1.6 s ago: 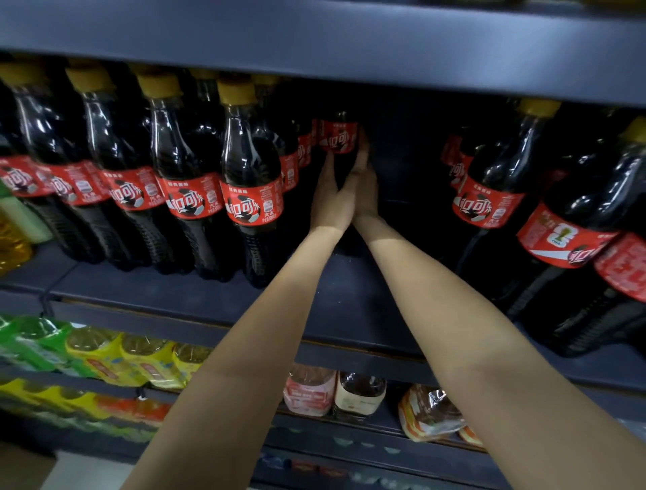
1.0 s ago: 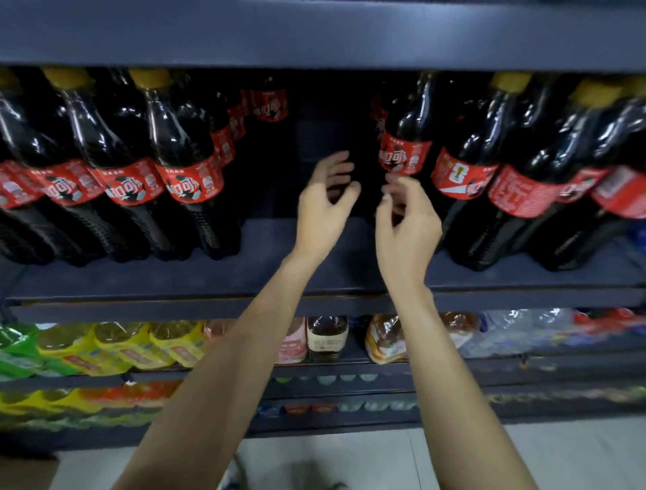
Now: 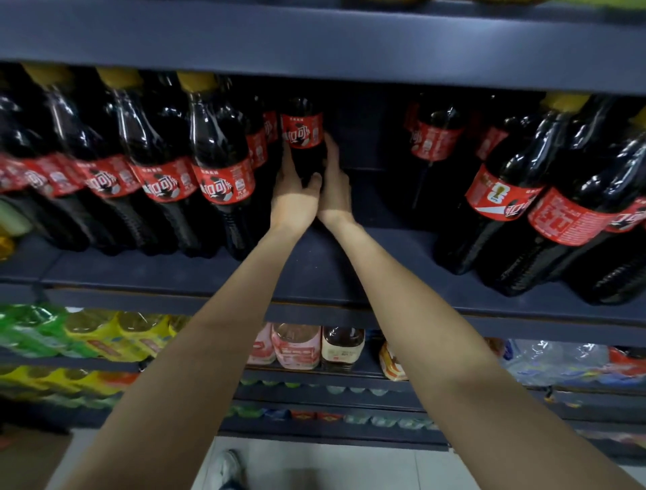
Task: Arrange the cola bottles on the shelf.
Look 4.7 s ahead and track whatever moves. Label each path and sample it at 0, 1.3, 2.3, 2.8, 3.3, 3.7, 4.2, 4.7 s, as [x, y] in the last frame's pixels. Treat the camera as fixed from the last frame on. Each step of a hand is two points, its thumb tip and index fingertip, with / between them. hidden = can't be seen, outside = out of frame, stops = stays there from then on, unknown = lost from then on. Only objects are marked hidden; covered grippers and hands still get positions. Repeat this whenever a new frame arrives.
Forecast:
cola bottle with yellow cap: [434, 142] [341, 160] [293, 157] [293, 157] [293, 158] [290, 160] [308, 159] [308, 159]
cola bottle with yellow cap: [412, 117] [412, 117] [424, 121] [390, 125] [351, 133] [346, 111] [348, 114] [352, 115]
left hand: [315, 174]/[284, 137] [312, 221]/[285, 188] [319, 207]/[266, 169] [310, 211]/[277, 161] [311, 211]/[278, 161] [310, 212]/[285, 159] [321, 231]/[301, 177] [476, 241]/[450, 185]
right hand: [308, 168]/[326, 132] [323, 206]/[358, 164] [391, 161]/[433, 143] [364, 162]/[410, 125] [322, 177]/[368, 135] [331, 155]/[364, 117] [347, 171]/[369, 131] [534, 278]/[530, 256]

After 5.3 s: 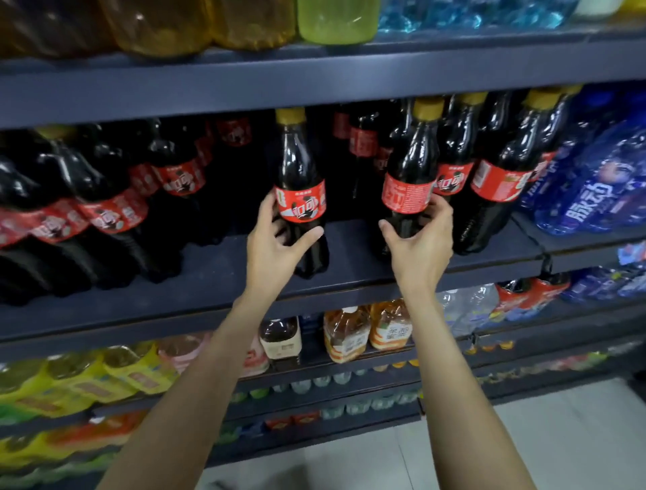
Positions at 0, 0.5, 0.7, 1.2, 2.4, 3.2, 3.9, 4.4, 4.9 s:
cola bottle with yellow cap: [301, 202] [195, 204] [180, 207] [170, 208] stops
cola bottle with yellow cap: [407, 194] [290, 199] [275, 191] [272, 198] [238, 155] [233, 151] [233, 151] hidden hidden
cola bottle with yellow cap: [385, 159] [385, 159] [385, 159] [385, 159] [385, 159] [385, 159] [317, 185] [232, 169] [235, 172]
cola bottle with yellow cap: [451, 179] [451, 179] [451, 179] [451, 179] [451, 179] [451, 179] [440, 177] [345, 184] [308, 187]
left hand: [318, 231]/[281, 188] [216, 225]/[162, 198] [201, 225]/[136, 199] [194, 237]/[137, 199] [243, 178]/[227, 163] [374, 210]/[359, 179] [337, 212]/[289, 181] [262, 190]/[208, 179] [261, 202]/[230, 168]
right hand: [382, 220]/[428, 197] [274, 232]/[308, 194] [259, 222]/[296, 189] [264, 233]/[289, 185] [241, 179]/[256, 144] [411, 219]/[414, 200] [416, 207]/[462, 185] [327, 220]/[365, 181] [300, 225]/[329, 186]

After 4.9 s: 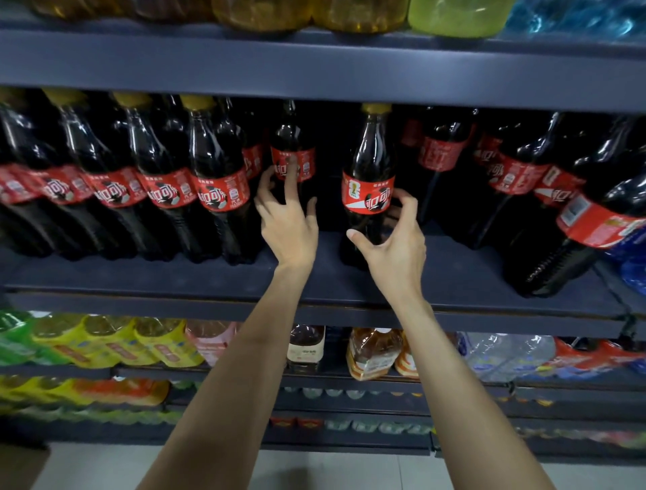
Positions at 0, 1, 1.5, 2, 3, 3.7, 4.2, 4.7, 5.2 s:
cola bottle with yellow cap: [366, 193] [278, 194] [273, 191] stops
cola bottle with yellow cap: [412, 133] [412, 133] [412, 133] [412, 133] [394, 135] [355, 129] [336, 132] [334, 123] [326, 124]
cola bottle with yellow cap: [440, 154] [440, 154] [440, 154] [440, 154] [444, 152] [426, 151] stops
left hand: [312, 199]/[288, 160] [246, 228]/[200, 184] [242, 235]/[204, 183] [367, 226]/[364, 204] [402, 168]/[374, 126] [364, 164]/[332, 129] [361, 161]/[322, 155] [350, 158]/[313, 146] [341, 164]/[311, 150]
right hand: [349, 231]/[388, 195] [257, 228]/[304, 185] [253, 236]/[306, 176] [418, 216]/[444, 186] [419, 191]/[458, 159] [405, 187]/[440, 149] stops

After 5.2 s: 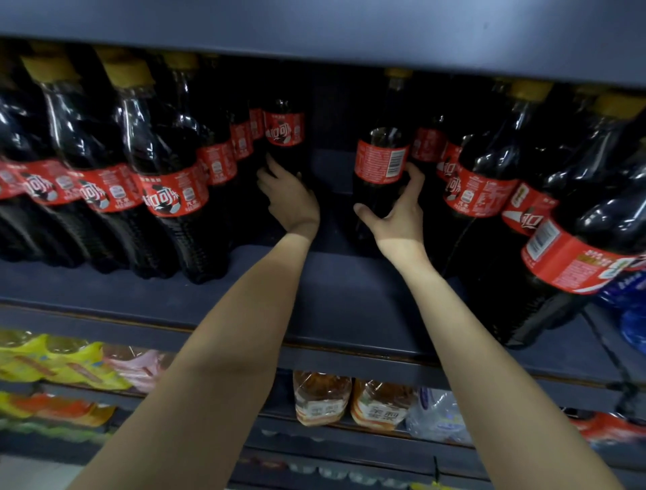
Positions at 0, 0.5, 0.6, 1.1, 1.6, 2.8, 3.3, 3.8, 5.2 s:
cola bottle with yellow cap: [380, 162] [372, 165] [347, 165] [292, 159] [273, 144] [274, 146] [274, 146] [274, 146] hidden
cola bottle with yellow cap: [478, 192] [478, 192] [478, 192] [478, 192] [478, 192] [475, 193] [462, 192] [421, 182] [257, 166]
cola bottle with yellow cap: [575, 258] [575, 258] [575, 258] [575, 258] [575, 258] [575, 258] [575, 258] [546, 259] [335, 203]
left hand: [295, 173]/[262, 155] [309, 181]/[279, 167] [315, 190]/[299, 167] [289, 211]/[273, 167] [201, 204]/[131, 155] [430, 194]/[425, 170] [450, 240]/[438, 182] [442, 233]/[390, 184] [278, 231]/[238, 178]
right hand: [357, 205]/[400, 164] [342, 203]/[393, 165] [323, 211]/[371, 162] [281, 206]/[319, 164] [265, 190]/[297, 148] [421, 254]/[479, 227] [490, 294]/[506, 267] [490, 302]/[561, 261] [316, 263]/[350, 205]

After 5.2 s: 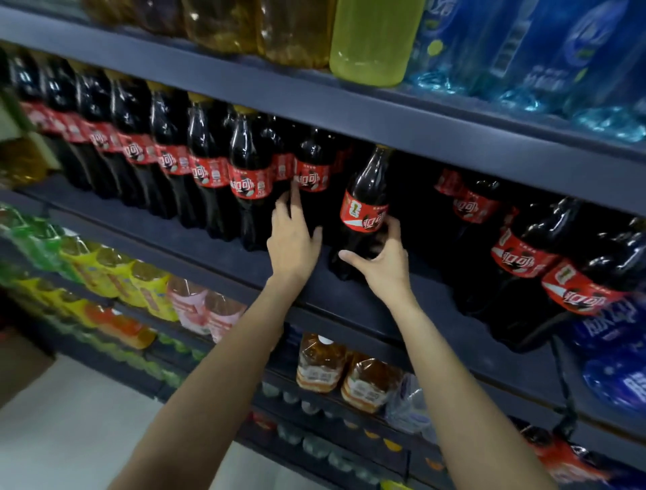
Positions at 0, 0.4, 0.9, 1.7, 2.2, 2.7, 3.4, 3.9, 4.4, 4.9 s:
cola bottle with yellow cap: [362, 213] [293, 199] [290, 194] stops
cola bottle with yellow cap: [523, 255] [523, 255] [523, 255] [523, 254] [390, 206] [371, 163] [365, 160] hidden hidden hidden
cola bottle with yellow cap: [580, 291] [580, 291] [580, 291] [582, 288] [462, 259] [425, 192] [383, 182] [370, 175] stops
cola bottle with yellow cap: [474, 206] [474, 206] [474, 206] [474, 206] [474, 206] [474, 206] [474, 206] [474, 206] [476, 205] [416, 213]
cola bottle with yellow cap: hidden hidden hidden hidden [582, 259] [582, 259] [582, 259] [582, 259] [582, 259] [557, 264]
left hand: [316, 225]/[296, 180] [262, 215]/[229, 175] [262, 229]/[253, 209] [508, 298]/[491, 233] [397, 246]/[368, 191] [374, 194]/[350, 155] [360, 216]/[350, 169] [356, 233]/[339, 186] [473, 239]/[456, 200] [439, 240]/[401, 201]
right hand: [338, 254]/[375, 217] [266, 228]/[319, 210] [300, 237]/[327, 223] [526, 304]/[615, 291] [422, 279]/[490, 246] [397, 209]/[452, 180] [362, 201]/[407, 168] [356, 200]/[387, 174] [538, 281]/[571, 276] [513, 277]/[599, 257]

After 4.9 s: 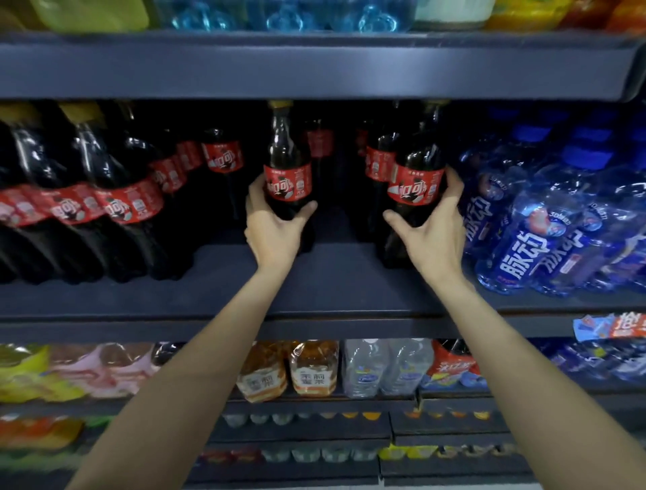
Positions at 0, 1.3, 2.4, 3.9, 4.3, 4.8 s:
cola bottle with yellow cap: [288, 182] [200, 176] [218, 172] stops
cola bottle with yellow cap: [415, 185] [246, 204] [185, 199] stops
cola bottle with yellow cap: [319, 142] [319, 142] [316, 143] [267, 140] stops
left hand: [314, 200]/[266, 174] [228, 242]/[200, 203] [219, 237]/[162, 214] [216, 248]/[164, 217] [342, 230]/[325, 202] [386, 205]/[357, 164]
right hand: [387, 211]/[446, 167] [228, 236]/[274, 176] [297, 185]/[332, 152] [257, 186]/[292, 146] [384, 203]/[374, 192] [404, 172]/[442, 126]

